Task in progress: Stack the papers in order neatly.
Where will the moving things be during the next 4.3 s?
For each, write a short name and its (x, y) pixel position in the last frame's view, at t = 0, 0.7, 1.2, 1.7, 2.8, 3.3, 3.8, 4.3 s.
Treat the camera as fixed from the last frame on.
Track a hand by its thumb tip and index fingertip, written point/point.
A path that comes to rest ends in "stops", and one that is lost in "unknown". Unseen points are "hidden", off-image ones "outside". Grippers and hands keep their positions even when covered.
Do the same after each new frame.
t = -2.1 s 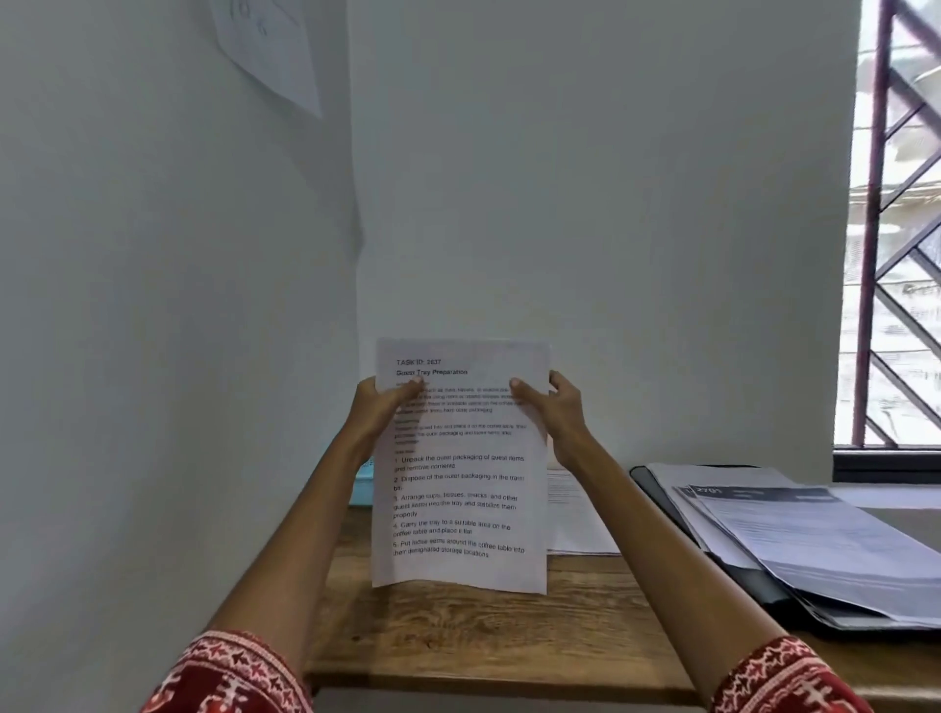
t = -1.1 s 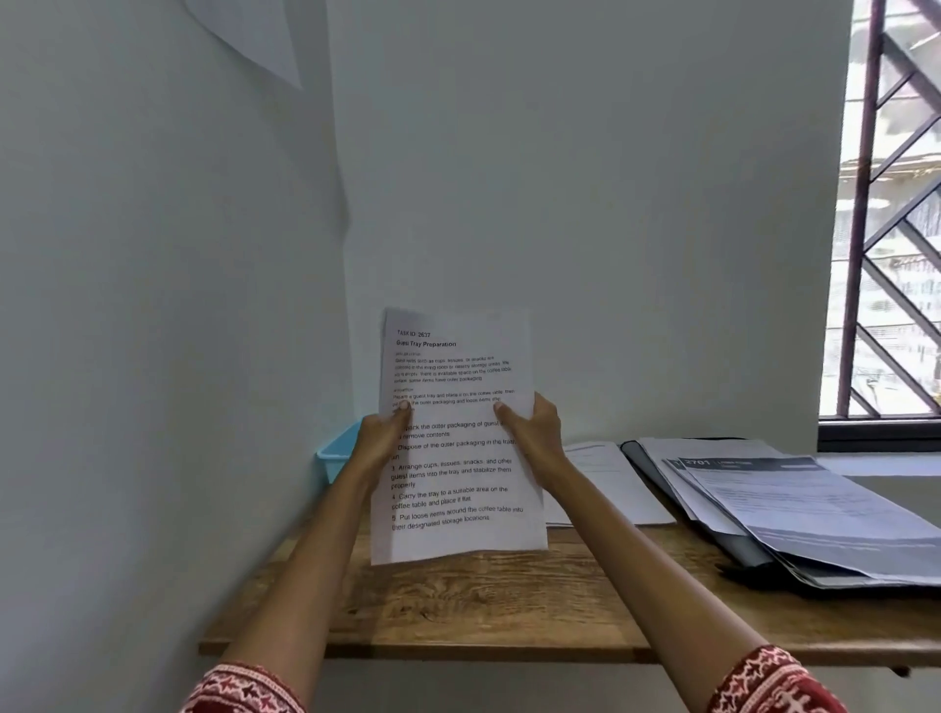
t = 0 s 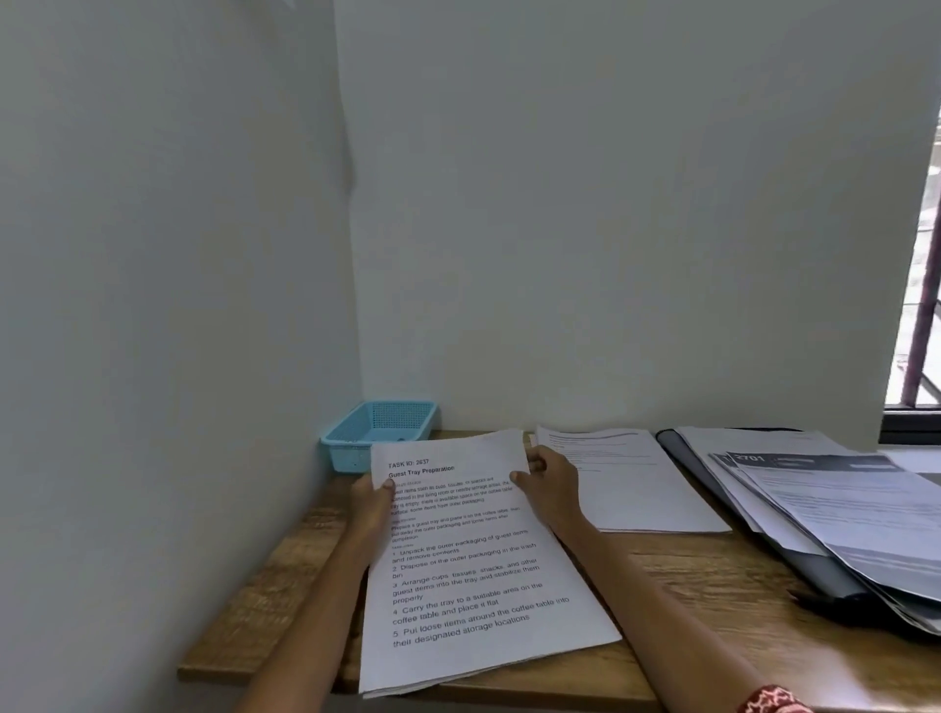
Guest Tray Preparation sheet: (470, 547) (477, 577) (478, 584) (461, 594) (342, 564) stops
left hand: (391, 483)/(405, 477) (445, 507)/(455, 495) (457, 520)/(474, 513) (417, 494)/(430, 482) (314, 491)/(327, 492) stops
right hand: (512, 477)/(517, 467) (477, 503)/(480, 504) (487, 496)/(497, 465) (481, 464)/(477, 458) (533, 452)/(529, 458) (507, 475)/(520, 472) (496, 506)/(522, 480) (497, 502)/(509, 483)

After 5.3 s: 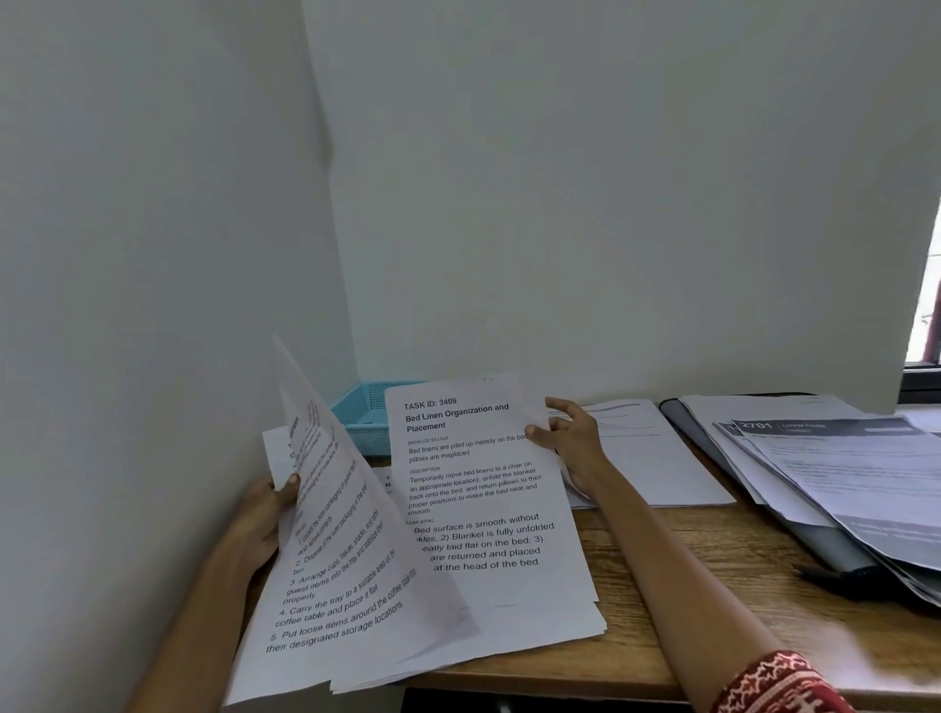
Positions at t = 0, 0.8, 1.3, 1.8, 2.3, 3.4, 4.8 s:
Guest Tray Preparation sheet: (332, 547) (377, 534) (378, 534) (378, 533) (378, 539) (289, 547) hidden
Bed Linen Organization sheet: (478, 500) (509, 503) (511, 503) (510, 502) (523, 437) (391, 518) (643, 518)
Bathroom Counter Cleaning sheet: (544, 623) (544, 623) (544, 623) (544, 623) (544, 623) (544, 623) (443, 562)
left hand: (302, 479)/(312, 480) (317, 477)/(321, 463) (316, 478)/(321, 464) (315, 479)/(319, 465) (315, 483)/(321, 470) (315, 471)/(313, 451) (390, 484)/(379, 481)
right hand: (524, 435)/(538, 406) (527, 435)/(531, 426) (525, 434)/(529, 422) (525, 433)/(528, 422) (606, 390)/(604, 389) (451, 449)/(469, 427) (471, 495)/(480, 491)

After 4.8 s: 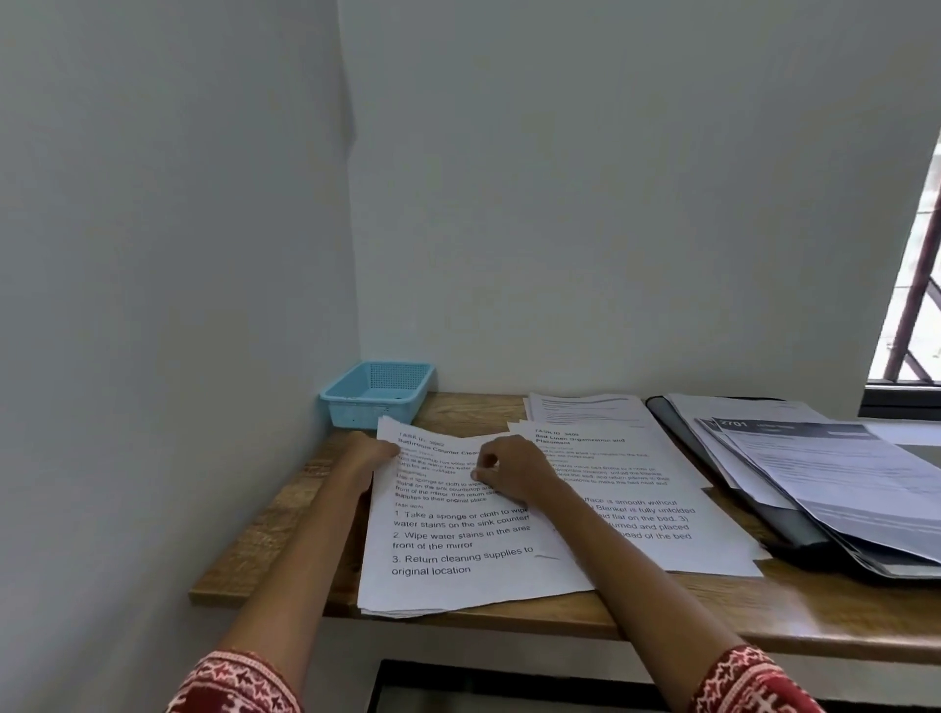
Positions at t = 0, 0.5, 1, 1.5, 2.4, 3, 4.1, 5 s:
Bed Linen Organization sheet: (625, 497) (625, 497) (625, 497) (625, 497) (625, 497) (625, 497) (619, 475) (618, 477)
Bathroom Counter Cleaning sheet: (459, 515) (427, 479) (390, 486) (538, 490) (707, 634) stops
Wipe the Coffee Table sheet: hidden hidden hidden (333, 483) (363, 498) (393, 504) (434, 521) (447, 537)
left hand: (397, 454)/(385, 451) (361, 441)/(364, 432) (316, 415)/(332, 418) (256, 413)/(285, 416) (275, 417)/(298, 420) (305, 446)/(317, 449) (355, 460)/(368, 471) (451, 480)/(443, 467)
right hand: (472, 468)/(480, 466) (491, 425)/(502, 418) (475, 417)/(485, 417) (599, 411)/(584, 402) (483, 413)/(482, 426) (457, 453)/(466, 461) (620, 467)/(680, 454) (616, 475)/(670, 454)

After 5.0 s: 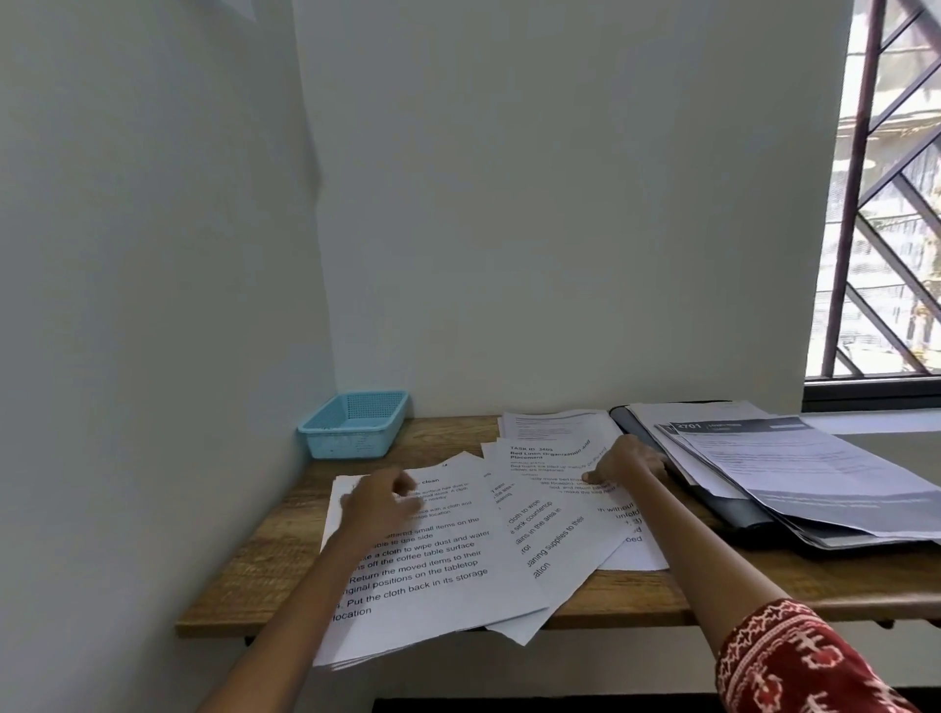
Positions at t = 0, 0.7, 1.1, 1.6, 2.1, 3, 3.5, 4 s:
Bed Linen Organization sheet: (581, 482) (601, 402) (567, 326) (476, 490) (475, 511) (337, 543) (274, 652) (274, 666)
Wipe the Coffee Table sheet: (423, 551) (425, 552) (357, 567) (357, 567) (357, 567) (357, 567) (456, 542) (482, 494)
left hand: (426, 498)/(418, 486) (476, 527)/(454, 505) (418, 370)/(441, 401) (377, 410)/(385, 408) (374, 421)/(382, 409) (263, 458)/(266, 455) (233, 525)/(233, 527) (246, 513)/(252, 513)
right hand: (581, 481)/(630, 457) (631, 366)/(645, 356) (610, 313)/(620, 303) (508, 416)/(511, 398) (510, 428)/(511, 408) (505, 427)/(513, 437) (470, 517)/(507, 480) (529, 455)/(527, 455)

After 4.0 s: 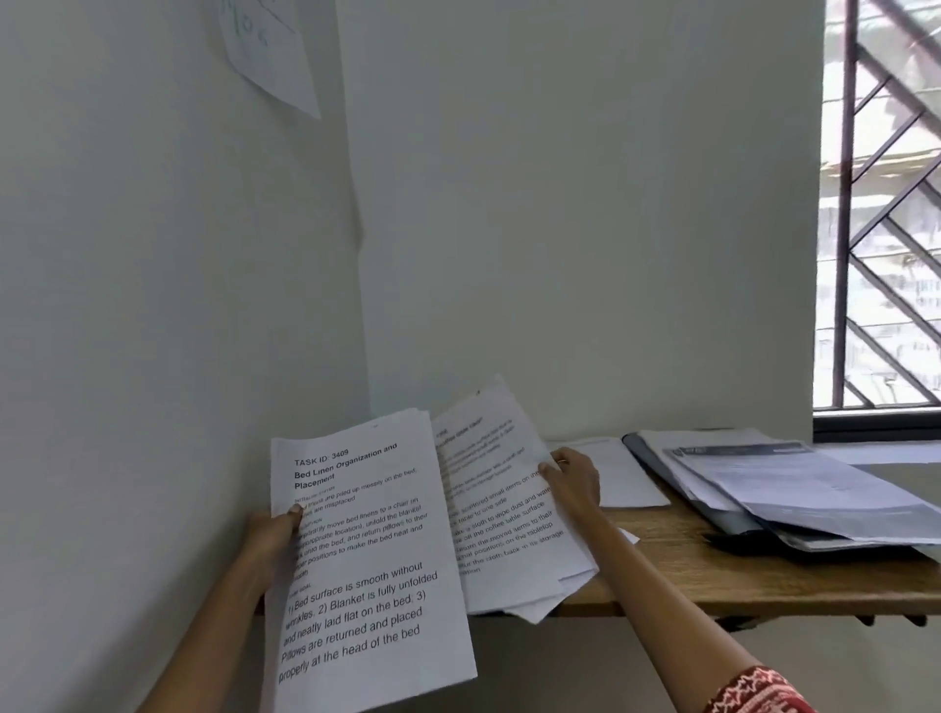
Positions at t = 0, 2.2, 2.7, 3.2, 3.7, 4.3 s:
Bed Linen Organization sheet: (362, 556) hidden hidden (374, 483) (382, 480) (406, 495)
Replace Shoelaces sheet: hidden (446, 543) (445, 555) (451, 562) (459, 541) (496, 530)
right hand: (542, 469)/(541, 470) (504, 425)/(502, 443) (497, 478)/(501, 470) (488, 493)/(494, 481) (490, 462)/(498, 461) (509, 440)/(509, 442)

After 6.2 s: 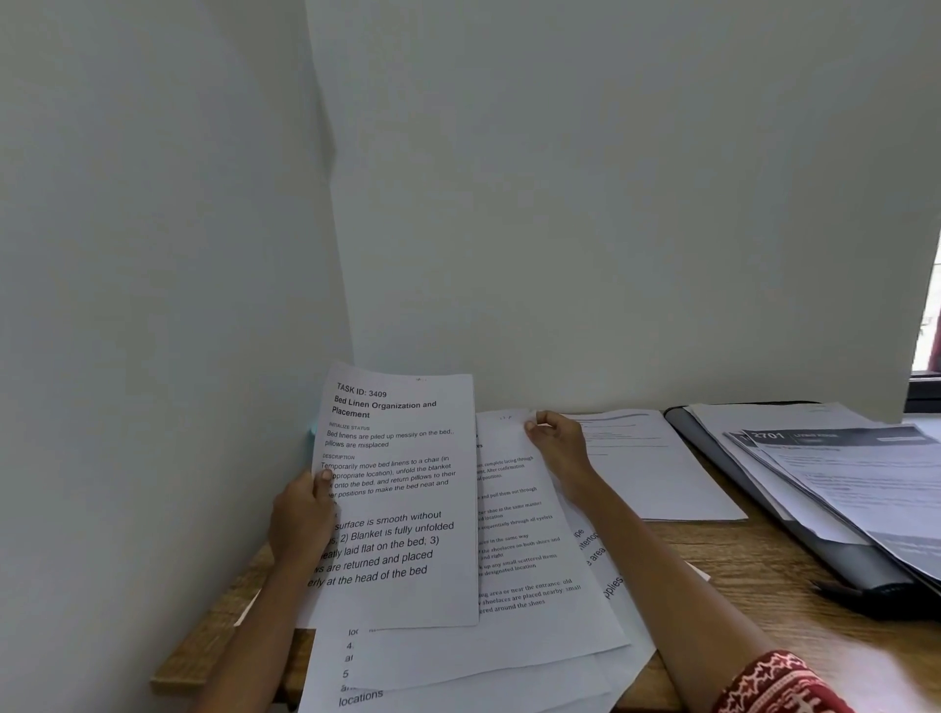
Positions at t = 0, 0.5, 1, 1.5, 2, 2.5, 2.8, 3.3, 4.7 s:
Bed Linen Organization sheet: (393, 500) (393, 500) (392, 499) (392, 498) (393, 498) (393, 497) (393, 498) (390, 496) (334, 606)
Replace Shoelaces sheet: (509, 547) (509, 545) (508, 546) (508, 546) (509, 546) (509, 545) (509, 546) (509, 573) (585, 522)
left hand: (321, 467)/(324, 499) (323, 468)/(325, 495) (323, 467)/(325, 497) (322, 467)/(325, 499) (322, 467)/(324, 494) (323, 467)/(325, 494) (322, 467)/(325, 493) (321, 465)/(328, 492) (233, 576)/(248, 588)
right hand: (522, 425)/(520, 429) (525, 424)/(522, 428) (525, 424)/(522, 427) (524, 423)/(521, 425) (525, 422)/(522, 422) (525, 422)/(522, 423) (525, 423)/(522, 424) (504, 431)/(509, 427) (591, 486)/(584, 456)

